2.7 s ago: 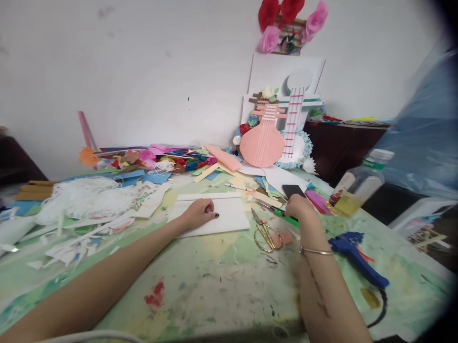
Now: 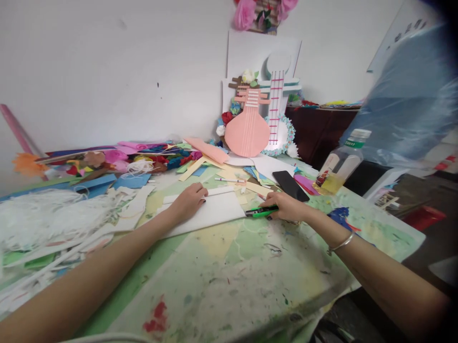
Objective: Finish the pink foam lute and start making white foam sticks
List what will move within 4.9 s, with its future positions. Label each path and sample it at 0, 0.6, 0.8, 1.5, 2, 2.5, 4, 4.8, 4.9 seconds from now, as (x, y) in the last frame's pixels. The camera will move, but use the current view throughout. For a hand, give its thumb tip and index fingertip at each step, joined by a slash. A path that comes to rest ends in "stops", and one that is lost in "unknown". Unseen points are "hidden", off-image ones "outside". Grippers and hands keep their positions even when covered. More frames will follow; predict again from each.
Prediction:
green utility knife: (262, 212) (275, 212) (294, 210) (305, 214) stops
left hand: (205, 198)/(207, 201) (211, 243)/(226, 218) (213, 242)/(228, 219) (214, 238)/(223, 217) (181, 226)/(181, 212) (186, 228)/(193, 218) (152, 244)/(155, 248) (182, 238)/(184, 241) (181, 237)/(182, 240)
right hand: (270, 217)/(257, 210) (289, 217)/(272, 210) (303, 217)/(290, 210) (223, 233)/(219, 215) (224, 233)/(222, 217) (224, 234)/(213, 220) (239, 230)/(241, 221) (246, 223)/(244, 223) (246, 222)/(243, 222)

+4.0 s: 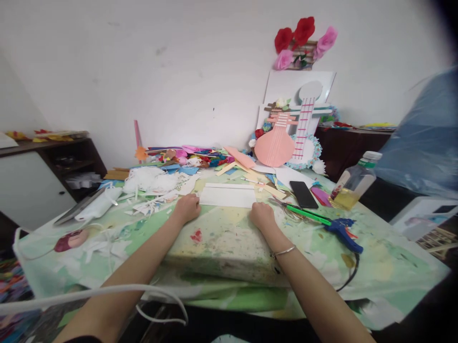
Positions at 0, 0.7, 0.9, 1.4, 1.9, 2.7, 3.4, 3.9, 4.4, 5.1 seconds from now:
left hand: (197, 204)/(198, 207) (213, 206)/(213, 209) (212, 206)/(213, 209) (215, 205)/(215, 206) (220, 207)/(218, 208) (221, 207)/(221, 209) (222, 207)/(221, 208) (221, 206)/(220, 208) (219, 205)/(219, 207) (217, 205)/(216, 209)
right hand: (250, 213)/(253, 208) (256, 208)/(255, 210) (256, 208)/(255, 209) (233, 207)/(231, 206) (225, 206)/(225, 208) (241, 205)/(241, 209) (235, 206)/(234, 207) (249, 205)/(248, 205) (264, 201)/(263, 201) (240, 207)/(240, 211)

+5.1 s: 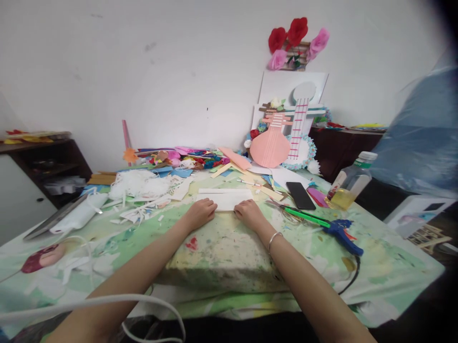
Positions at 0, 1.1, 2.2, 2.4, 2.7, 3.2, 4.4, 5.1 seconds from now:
green utility knife: (306, 216) (306, 216) (272, 195) (271, 195) (271, 201) (270, 215) (273, 223) (270, 225)
left hand: (213, 210)/(212, 213) (186, 208)/(188, 207) (232, 193)/(233, 194) (231, 190)/(232, 191) (230, 193)/(230, 195) (234, 195)/(233, 197) (249, 220)/(258, 218) (249, 220)/(258, 218)
right hand: (237, 210)/(238, 215) (269, 201)/(267, 194) (277, 202)/(275, 196) (279, 202)/(275, 196) (279, 207)/(273, 200) (283, 220)/(272, 215) (284, 228)/(273, 222) (278, 230)/(267, 222)

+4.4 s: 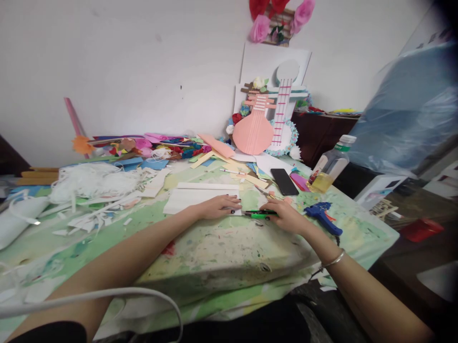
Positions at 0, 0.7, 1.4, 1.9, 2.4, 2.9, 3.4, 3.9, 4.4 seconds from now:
green utility knife: (260, 214) (257, 217) (260, 222) (262, 224) (268, 226) (254, 218) stops
right hand: (271, 217)/(259, 212) (265, 219)/(254, 212) (270, 223)/(258, 217) (273, 227)/(261, 224) (279, 229)/(267, 223) (263, 219)/(250, 212) (261, 223)/(252, 213) (259, 222)/(249, 217) (261, 221)/(247, 215)

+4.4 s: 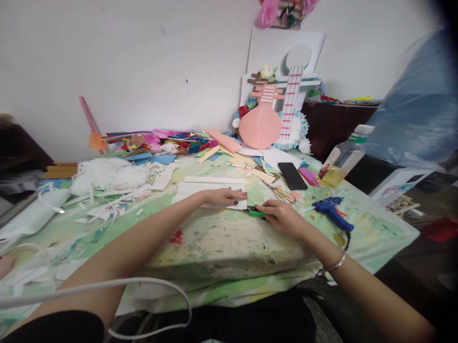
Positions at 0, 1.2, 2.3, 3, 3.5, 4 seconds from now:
white folded sheet: (212, 192) (211, 193) (211, 193) (215, 193) (210, 192) (200, 202)
green utility knife: (257, 212) (254, 213) (254, 213) (265, 215) (295, 218) (283, 231)
left hand: (238, 204)/(249, 200) (235, 211)/(249, 200) (232, 203)/(249, 201) (217, 180)/(220, 173) (206, 184)/(205, 182) (192, 200)/(194, 200)
right hand: (266, 215)/(253, 209) (262, 216)/(250, 210) (262, 217)/(250, 212) (275, 218)/(264, 210) (304, 225)/(295, 213) (284, 243)/(277, 223)

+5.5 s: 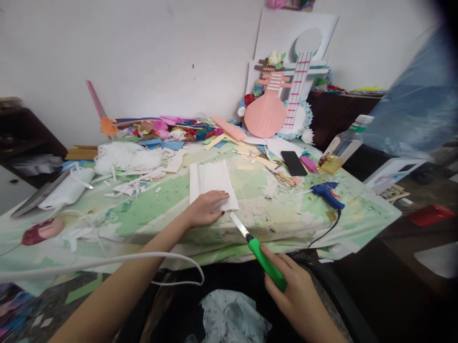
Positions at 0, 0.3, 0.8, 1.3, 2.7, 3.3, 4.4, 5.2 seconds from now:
white folded sheet: (213, 187) (212, 187) (213, 187) (214, 187) (215, 187) (216, 188) (218, 201) (219, 200)
green utility knife: (259, 252) (260, 251) (259, 248) (254, 240) (255, 229) (258, 230) (257, 252) (264, 253)
left hand: (221, 211)/(231, 198) (221, 211)/(231, 202) (222, 213)/(233, 202) (228, 219)/(237, 202) (229, 217)/(238, 202) (234, 206)/(236, 205) (238, 231)/(243, 227) (235, 227)/(246, 218)
right hand: (272, 273)/(259, 246) (272, 273)/(260, 246) (270, 266)/(260, 241) (262, 256)/(255, 235) (262, 243)/(256, 225) (265, 243)/(260, 225) (264, 269)/(256, 243) (274, 272)/(266, 248)

